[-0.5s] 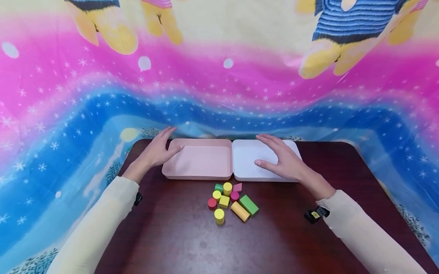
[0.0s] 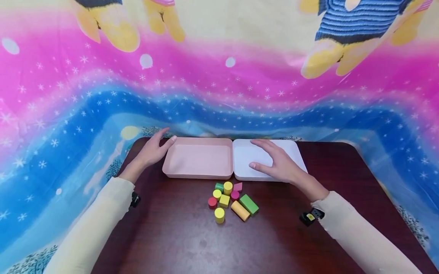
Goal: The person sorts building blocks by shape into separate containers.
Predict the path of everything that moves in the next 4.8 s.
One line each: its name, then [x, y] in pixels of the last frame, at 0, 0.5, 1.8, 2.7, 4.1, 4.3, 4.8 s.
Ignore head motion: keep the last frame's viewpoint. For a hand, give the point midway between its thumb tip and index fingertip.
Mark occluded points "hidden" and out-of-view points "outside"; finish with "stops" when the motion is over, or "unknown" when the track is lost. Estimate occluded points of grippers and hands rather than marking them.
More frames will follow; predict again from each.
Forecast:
left hand: [173, 133] [169, 137] [170, 150] stops
right hand: [253, 153] [247, 159] [231, 181] [224, 182] [209, 192] [208, 193] [208, 197]

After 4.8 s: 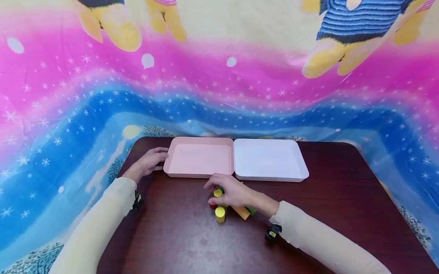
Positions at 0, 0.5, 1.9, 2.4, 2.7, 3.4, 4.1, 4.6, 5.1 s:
short red cylinder block: [213, 205] [213, 205] [213, 202] [213, 202] [213, 202] [212, 198] [211, 189] [214, 181] [214, 174]
right hand: [208, 196] [209, 199] [212, 203] [213, 204] [213, 204] [212, 199] [212, 188] [214, 182] [214, 175]

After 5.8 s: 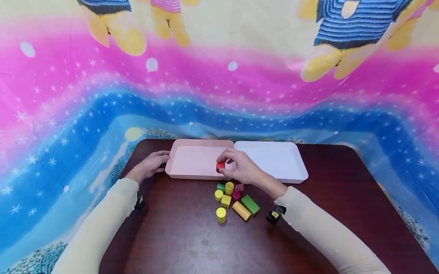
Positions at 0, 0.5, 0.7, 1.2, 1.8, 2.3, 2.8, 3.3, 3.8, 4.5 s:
short red cylinder block: [220, 167] [222, 159] [223, 159] [224, 156] [226, 161] [224, 163] [225, 163] [223, 165] [222, 168] [222, 172]
right hand: [221, 168] [222, 160] [223, 159] [224, 155] [227, 160] [225, 162] [225, 162] [224, 164] [224, 166] [223, 168]

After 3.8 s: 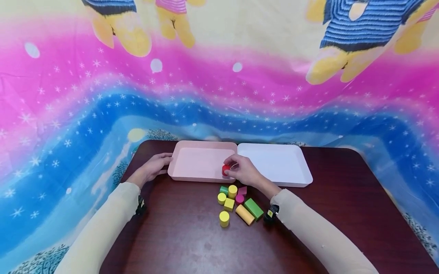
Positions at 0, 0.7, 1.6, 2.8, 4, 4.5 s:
right hand: [227, 168] [227, 170] [234, 171] [244, 187] [253, 201] [253, 205]

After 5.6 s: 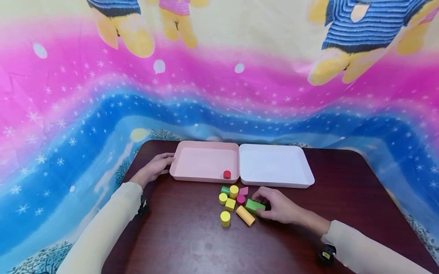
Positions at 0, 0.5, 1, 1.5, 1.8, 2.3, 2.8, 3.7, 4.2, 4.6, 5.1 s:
long green rectangular block: [255, 207] [255, 207] [255, 206] [255, 206] [256, 206] [255, 204] [256, 203] [256, 199] [256, 197] [255, 196] [256, 189]
right hand: [256, 207] [256, 208] [257, 208] [256, 207] [256, 207] [255, 205] [256, 203] [255, 200] [256, 198] [255, 197] [256, 190]

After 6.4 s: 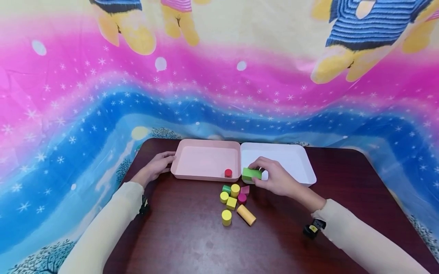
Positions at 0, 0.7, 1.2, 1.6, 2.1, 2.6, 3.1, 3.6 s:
long green rectangular block: [252, 176] [251, 170] [247, 165] [244, 159] [240, 156] [237, 155] [234, 154] [232, 157]
right hand: [252, 175] [250, 171] [247, 165] [244, 160] [241, 156] [237, 155] [235, 154] [232, 157]

